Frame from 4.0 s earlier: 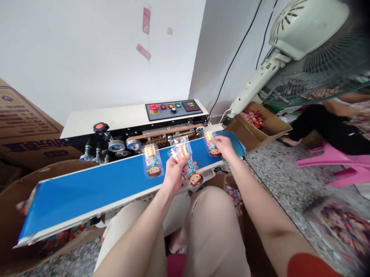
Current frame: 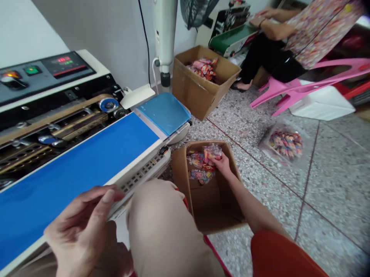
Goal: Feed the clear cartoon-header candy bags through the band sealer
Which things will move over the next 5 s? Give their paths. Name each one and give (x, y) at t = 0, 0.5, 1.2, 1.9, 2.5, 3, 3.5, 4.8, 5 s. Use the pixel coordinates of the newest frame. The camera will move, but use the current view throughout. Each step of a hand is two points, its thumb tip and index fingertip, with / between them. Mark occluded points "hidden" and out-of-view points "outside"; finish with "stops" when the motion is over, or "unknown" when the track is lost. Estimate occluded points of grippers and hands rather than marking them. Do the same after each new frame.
bunch of cartoon candy bags: (212, 155) (113, 168) (64, 195) (50, 188) (42, 186) (40, 186) (35, 188) (48, 189) (49, 187)
clear cartoon candy bag: hidden hidden hidden hidden (124, 132) (43, 180) outside hidden hidden
left hand: (116, 195)/(113, 191) (131, 208)/(120, 163) (52, 211)/(79, 174) (48, 204)/(66, 173) (40, 194)/(53, 172) (31, 201)/(48, 173) (39, 198)/(54, 175) (44, 199)/(66, 171) (44, 199)/(67, 170)
right hand: (211, 157)/(214, 154) (111, 185)/(117, 156) (63, 149)/(99, 155) (67, 162)/(92, 149) (139, 112)/(147, 116) (61, 148)/(84, 145) (130, 117)/(136, 119) (145, 110)/(149, 114) (139, 110)/(141, 114)

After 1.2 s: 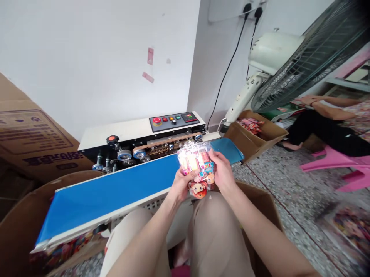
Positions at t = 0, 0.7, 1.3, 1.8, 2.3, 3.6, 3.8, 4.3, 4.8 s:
bunch of cartoon candy bags: (197, 168) (189, 164) (184, 162) (183, 162) (185, 162) (187, 164) stops
clear cartoon candy bag: hidden hidden (214, 151) (185, 160) (148, 171) hidden hidden hidden hidden
clear cartoon candy bag: hidden hidden hidden hidden (207, 152) (106, 185) (106, 185) hidden hidden
clear cartoon candy bag: hidden hidden hidden hidden hidden (215, 149) (210, 151) (178, 161) (131, 176)
left hand: (199, 171)/(197, 163) (196, 169)/(190, 161) (189, 164)/(184, 159) (190, 165)/(184, 158) (191, 165)/(187, 160) (193, 166)/(190, 160) stops
right hand: (212, 150)/(211, 157) (203, 156)/(207, 154) (219, 143)/(220, 147) (198, 150)/(198, 151) (208, 144)/(210, 146) (221, 143)/(221, 146) (214, 142)/(214, 144) (200, 150)/(198, 154) (202, 151)/(203, 154)

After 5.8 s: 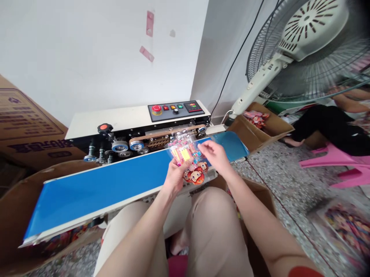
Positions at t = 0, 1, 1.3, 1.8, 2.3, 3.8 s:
clear cartoon candy bag: hidden hidden hidden (206, 145) (165, 157) hidden
clear cartoon candy bag: hidden hidden hidden hidden (214, 147) (97, 179)
left hand: (193, 160)/(189, 153) (194, 159)/(191, 154) (200, 164)/(196, 157) (195, 160)/(191, 154) (191, 156)/(190, 155) (191, 154)/(193, 155)
right hand: (201, 144)/(202, 149) (202, 139)/(199, 144) (204, 147)/(200, 151) (211, 138)/(212, 140) (216, 139)/(218, 143) (197, 161)/(197, 158)

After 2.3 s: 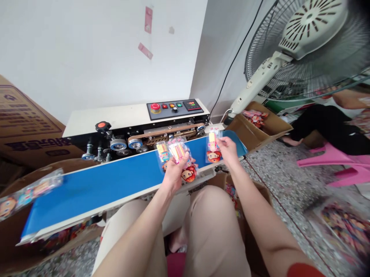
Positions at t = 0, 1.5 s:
clear cartoon candy bag: (213, 145) (95, 177)
right hand: (215, 138)/(217, 141) (195, 159)/(196, 156)

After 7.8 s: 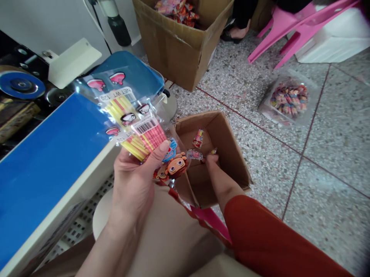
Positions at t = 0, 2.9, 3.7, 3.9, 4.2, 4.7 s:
bunch of cartoon candy bags: (142, 131) (145, 131) (146, 160) (45, 233) hidden outside
left hand: (168, 144)/(160, 138) (169, 142)/(164, 138) (119, 194)/(142, 150) unknown
right hand: (204, 149)/(206, 149) (196, 139)/(203, 135) (153, 163)/(172, 124) (61, 199)/(97, 156) unknown

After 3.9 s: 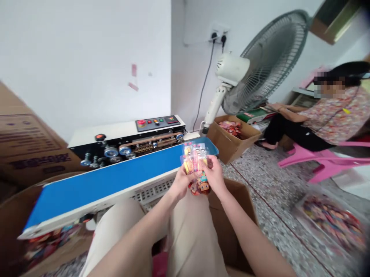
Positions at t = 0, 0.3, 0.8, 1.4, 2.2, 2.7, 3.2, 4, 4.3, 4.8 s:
bunch of cartoon candy bags: (195, 165) (173, 163) (169, 159) (162, 158) (163, 157) (160, 157) (161, 160) stops
clear cartoon candy bag: hidden hidden (177, 156) (187, 150) (146, 160) (115, 168) (115, 168) hidden hidden hidden
clear cartoon candy bag: hidden hidden hidden hidden (171, 153) (182, 148) (144, 158) (144, 158) hidden hidden
clear cartoon candy bag: hidden hidden hidden hidden hidden hidden (180, 147) (144, 160) (127, 166) (127, 166)
left hand: (201, 171)/(198, 162) (175, 166)/(174, 159) (168, 159)/(168, 156) (165, 157)/(163, 156) (164, 156)/(163, 154) (165, 156)/(163, 155) (166, 156)/(165, 155) (167, 156)/(168, 154) (168, 157)/(165, 155) (166, 155)/(164, 154)
right hand: (200, 161)/(204, 159) (185, 154)/(186, 156) (183, 146)/(185, 149) (192, 139)/(193, 142) (174, 148)/(178, 151) (184, 142)/(187, 144) (186, 144)/(189, 146) (172, 154)/(176, 158) (175, 152)/(177, 155) (171, 156)/(175, 159)

